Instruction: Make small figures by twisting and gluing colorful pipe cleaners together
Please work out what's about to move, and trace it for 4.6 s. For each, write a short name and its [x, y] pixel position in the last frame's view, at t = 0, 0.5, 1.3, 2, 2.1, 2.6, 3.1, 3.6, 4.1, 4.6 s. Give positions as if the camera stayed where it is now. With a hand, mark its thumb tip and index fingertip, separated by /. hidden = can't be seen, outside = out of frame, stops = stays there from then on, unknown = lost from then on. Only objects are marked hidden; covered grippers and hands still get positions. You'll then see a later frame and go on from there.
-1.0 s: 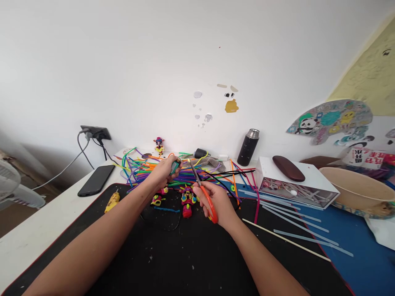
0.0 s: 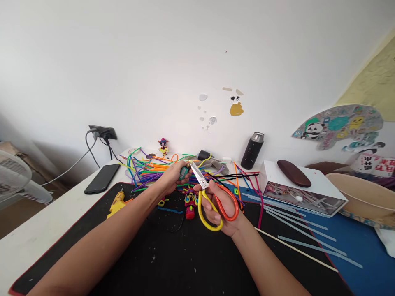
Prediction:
scissors with orange and yellow handles: [208, 192] [208, 192] [206, 194] [205, 196] [205, 195] [211, 191] [220, 182] [211, 190] [206, 193] [214, 191]
teal lighter: [184, 172] [182, 169] [183, 169] [188, 175] [189, 175] [189, 175] [196, 194] [204, 214] stops
small yellow pipe cleaner piece: [190, 162] [188, 162] [194, 161] [195, 162] [195, 162] [201, 159] [213, 152] [197, 157] [191, 158] [193, 163]
left hand: [189, 164]/[189, 171] [187, 160]/[187, 169] [188, 154]/[190, 167] [195, 162]/[195, 173] [195, 164]/[195, 174] [196, 164]/[196, 174] [212, 213]/[213, 211] [199, 166]/[198, 162] [193, 160]/[192, 163] [197, 164]/[191, 167]
right hand: [210, 179]/[195, 189] [210, 180]/[196, 191] [195, 189]/[193, 193] [196, 192]/[198, 195] [197, 192]/[198, 195] [199, 186]/[199, 188] [210, 178]/[211, 186] [199, 189]/[198, 187] [197, 191]/[193, 191] [206, 189]/[210, 188]

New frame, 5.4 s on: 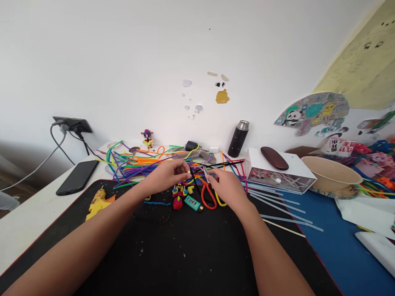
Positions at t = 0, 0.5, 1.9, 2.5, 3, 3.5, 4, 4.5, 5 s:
scissors with orange and yellow handles: [209, 187] [220, 190] stops
small yellow pipe cleaner piece: [189, 173] [193, 179] [194, 177] [195, 174] [196, 173] [197, 172] [191, 163] [140, 126] [108, 113]
left hand: [194, 176]/[188, 176] [194, 181]/[191, 181] [199, 180]/[197, 179] [197, 175]/[197, 175] [198, 176]/[196, 173] [199, 174]/[196, 173] [192, 166]/[189, 164] [142, 128]/[139, 129] [108, 115]/[111, 117]
right hand: [208, 177]/[207, 176] [196, 179]/[195, 183] [195, 176]/[198, 181] [196, 174]/[197, 179] [198, 172]/[199, 176] [197, 171]/[198, 177] [199, 170]/[195, 176] [162, 194]/[166, 201] [104, 215]/[113, 202]

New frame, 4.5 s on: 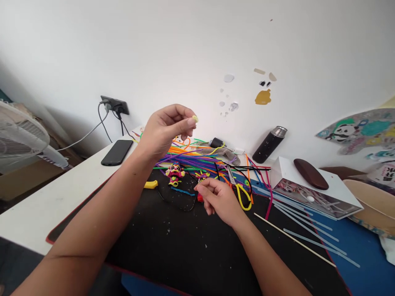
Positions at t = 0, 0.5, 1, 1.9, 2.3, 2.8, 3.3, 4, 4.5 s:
yellow hot glue gun: [150, 185] [142, 182] [138, 183] [199, 163] [219, 170] [235, 170] [248, 176] [244, 177] [245, 178]
small yellow pipe cleaner piece: [195, 118] [174, 102] [154, 90] [187, 114] [206, 133] [201, 134] [209, 148] [209, 151] [210, 152]
left hand: [199, 121]/[192, 121] [176, 104]/[174, 106] [155, 89]/[155, 96] [188, 116]/[186, 116] [210, 136]/[205, 136] [204, 136]/[199, 136] [211, 150]/[206, 149] stops
right hand: [196, 186]/[196, 193] [140, 191]/[147, 181] [142, 187]/[143, 180] [205, 171]/[201, 179] [220, 175]/[216, 189] [233, 171]/[223, 185] [236, 173]/[218, 179] [233, 173]/[216, 184] [233, 173]/[218, 186]

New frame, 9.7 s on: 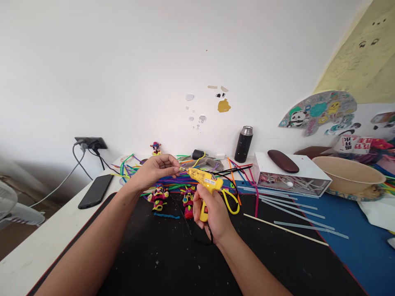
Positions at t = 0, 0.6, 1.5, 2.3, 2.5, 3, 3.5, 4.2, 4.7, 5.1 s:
yellow hot glue gun: [206, 183] [205, 184] [157, 223] [139, 245] stops
small yellow pipe cleaner piece: [181, 168] [180, 168] [155, 149] [167, 157] [173, 161] [179, 166] [183, 168] [199, 182] [202, 183] [199, 179]
small yellow pipe cleaner coil: hidden hidden [201, 197] [201, 197] [201, 197] [201, 197] [201, 197] [198, 195] [199, 195] [197, 189]
left hand: [181, 169]/[178, 169] [181, 169]/[178, 168] [154, 150]/[155, 147] [166, 159]/[167, 156] [173, 162]/[174, 160] [179, 167]/[179, 166] [183, 169]/[184, 168] [200, 183]/[199, 183] [204, 185]/[203, 184] [200, 180]/[199, 178]
right hand: [198, 184]/[194, 200] [197, 184]/[193, 200] [143, 238]/[160, 228] [183, 198]/[186, 205] [204, 185]/[207, 193] [204, 196]/[202, 195] [205, 194]/[206, 195] [200, 198]/[202, 202] [196, 195]/[200, 198] [196, 186]/[201, 192]

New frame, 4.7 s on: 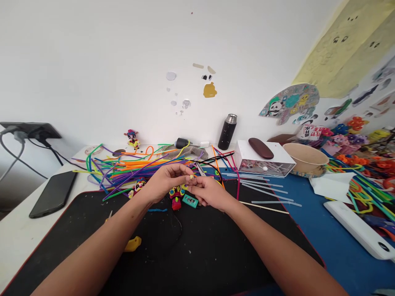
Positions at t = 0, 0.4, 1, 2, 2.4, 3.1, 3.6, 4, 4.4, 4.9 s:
small yellow pipe cleaner piece: [191, 177] [188, 173] [183, 171] [187, 180] [188, 178] [183, 182] [183, 182] [183, 184] stops
small yellow pipe cleaner coil: [187, 187] [185, 182] [182, 179] [188, 180] [189, 176] [186, 178] [185, 179] [185, 181] stops
left hand: [193, 179]/[192, 177] [189, 174]/[187, 171] [185, 172]/[182, 171] [189, 180]/[186, 180] [190, 179]/[188, 179] [184, 177]/[182, 178] [185, 179]/[183, 180] [184, 180]/[182, 182] [183, 182]/[182, 184] [180, 182]/[183, 185]
right hand: [185, 189]/[188, 191] [184, 179]/[189, 184] [182, 173]/[187, 179] [187, 174]/[190, 180] [188, 177]/[187, 179] [186, 180]/[188, 181] [186, 181]/[187, 182] [185, 181]/[187, 183] stops

